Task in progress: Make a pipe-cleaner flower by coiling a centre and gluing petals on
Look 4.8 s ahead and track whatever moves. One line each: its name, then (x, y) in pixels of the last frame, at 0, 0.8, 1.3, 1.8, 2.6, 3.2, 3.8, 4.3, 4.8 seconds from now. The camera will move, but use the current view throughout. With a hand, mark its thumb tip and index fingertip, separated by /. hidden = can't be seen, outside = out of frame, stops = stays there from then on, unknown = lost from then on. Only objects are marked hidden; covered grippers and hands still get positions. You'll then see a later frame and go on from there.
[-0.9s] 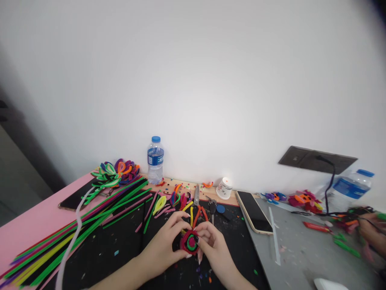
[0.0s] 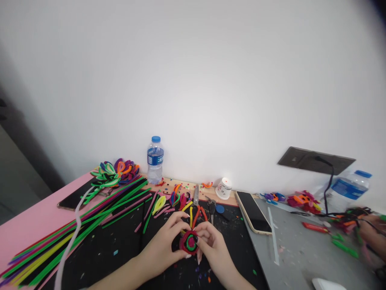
red and green pipe-cleaner coil: (189, 242) (189, 242) (189, 242) (189, 242) (189, 241) (191, 236) (192, 235) (189, 235) (181, 224)
left hand: (185, 253)/(192, 236) (185, 253)/(190, 236) (184, 255)/(190, 236) (184, 254)/(189, 236) (184, 253)/(189, 236) (184, 249)/(191, 225) (183, 232)/(187, 219) (188, 237)/(189, 221) (182, 222)/(181, 214)
right hand: (194, 236)/(196, 234) (193, 237)/(196, 235) (193, 236)/(196, 234) (193, 237)/(196, 235) (193, 236)/(197, 235) (196, 232)/(199, 229) (197, 230)/(201, 228) (193, 236)/(199, 231) (222, 220)/(220, 214)

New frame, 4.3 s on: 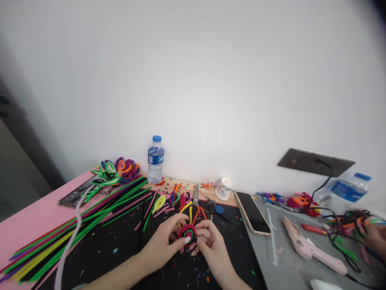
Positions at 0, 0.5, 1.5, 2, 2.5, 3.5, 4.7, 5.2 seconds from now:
red and green pipe-cleaner coil: (188, 234) (180, 223) (178, 218) (179, 217) (179, 220) (179, 220) (178, 215) (178, 215)
pink hot glue gun: (306, 246) (306, 246) (298, 226) (213, 213) (202, 224) (202, 225) (271, 206) (273, 215)
left hand: (187, 237)/(189, 221) (181, 222)/(180, 213) (180, 218)/(178, 210) (179, 219)/(180, 210) (180, 221)/(181, 212) (179, 221)/(180, 214) (178, 215)/(177, 208) (178, 216)/(177, 209)
right hand: (193, 236)/(198, 231) (221, 220)/(219, 214) (299, 236)/(298, 231) (208, 221)/(205, 209) (199, 234)/(194, 225) (200, 235)/(193, 221) (262, 215)/(261, 211) unknown

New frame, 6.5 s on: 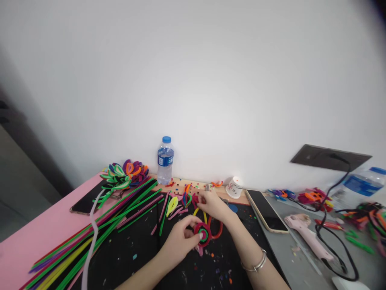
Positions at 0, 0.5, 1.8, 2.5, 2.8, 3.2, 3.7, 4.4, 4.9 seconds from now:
red and green pipe-cleaner coil: (203, 234) (198, 222) stops
pink hot glue gun: (305, 229) (305, 229) (305, 229) (305, 229) (305, 229) (305, 229) (301, 224) (299, 220) (255, 214)
magenta pipe-cleaner petal: (195, 199) (208, 192) (204, 203) (203, 204) (202, 203) (199, 202) (197, 201) stops
left hand: (204, 234)/(203, 227) (200, 222)/(196, 215) (200, 223)/(197, 218) (200, 224)/(197, 218) (199, 223)/(197, 217) (198, 220)/(196, 214) (198, 219)/(195, 211) (198, 220)/(196, 214) (200, 221)/(197, 217)
right hand: (202, 204)/(200, 205) (212, 195)/(210, 202) (202, 208)/(205, 208) (201, 209)/(204, 209) (202, 209)/(199, 205) (242, 191)/(239, 192) unknown

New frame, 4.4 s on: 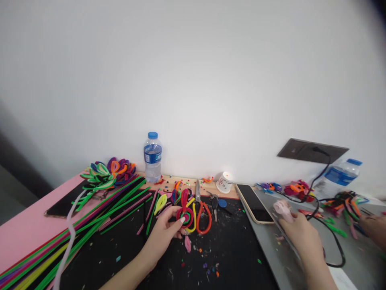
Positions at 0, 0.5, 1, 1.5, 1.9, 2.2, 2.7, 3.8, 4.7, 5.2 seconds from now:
red and green pipe-cleaner coil: (185, 217) (186, 218) (187, 219) (187, 220) (186, 220) (186, 219) (184, 217) (178, 211) (173, 209) (177, 212)
pink hot glue gun: (283, 211) (241, 207) (216, 222) (215, 221) (215, 221) (214, 223) (240, 208) (283, 212) (288, 218) (288, 218)
magenta pipe-cleaner petal: (185, 198) (183, 200) (184, 200) (184, 201) (183, 201) (183, 201) (181, 199) (173, 194) (168, 191) (175, 194)
magenta pipe-cleaner petal: (188, 195) (188, 195) (188, 195) (188, 195) (188, 195) (188, 195) (188, 195) (188, 195) (186, 189) (203, 184)
left hand: (185, 217)/(184, 211) (187, 218)/(185, 213) (188, 220)/(184, 214) (188, 220)/(184, 213) (188, 220)/(184, 214) (187, 219)/(184, 214) (185, 218)/(182, 213) (180, 211)/(175, 206) (176, 207)/(172, 202) (180, 211)/(177, 207)
right hand: (281, 218)/(289, 216) (234, 213)/(232, 217) (212, 234)/(210, 238) (211, 232)/(209, 235) (212, 232)/(212, 242) (213, 234)/(210, 241) (231, 213)/(232, 225) (280, 210)/(281, 204) (189, 197)/(188, 195) (199, 189)/(196, 183)

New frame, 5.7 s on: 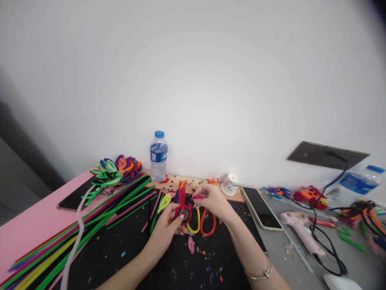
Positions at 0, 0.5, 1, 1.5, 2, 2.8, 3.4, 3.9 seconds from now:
magenta pipe-cleaner petal: (198, 197) (194, 197) (193, 197) (192, 198) (189, 199) (186, 202) stops
right hand: (194, 203)/(195, 199) (189, 202)/(193, 203) (190, 200)/(194, 200) (189, 201)/(194, 202) (188, 202)/(193, 203) (190, 197)/(188, 201) (191, 195)/(193, 201) (190, 195)/(193, 201)

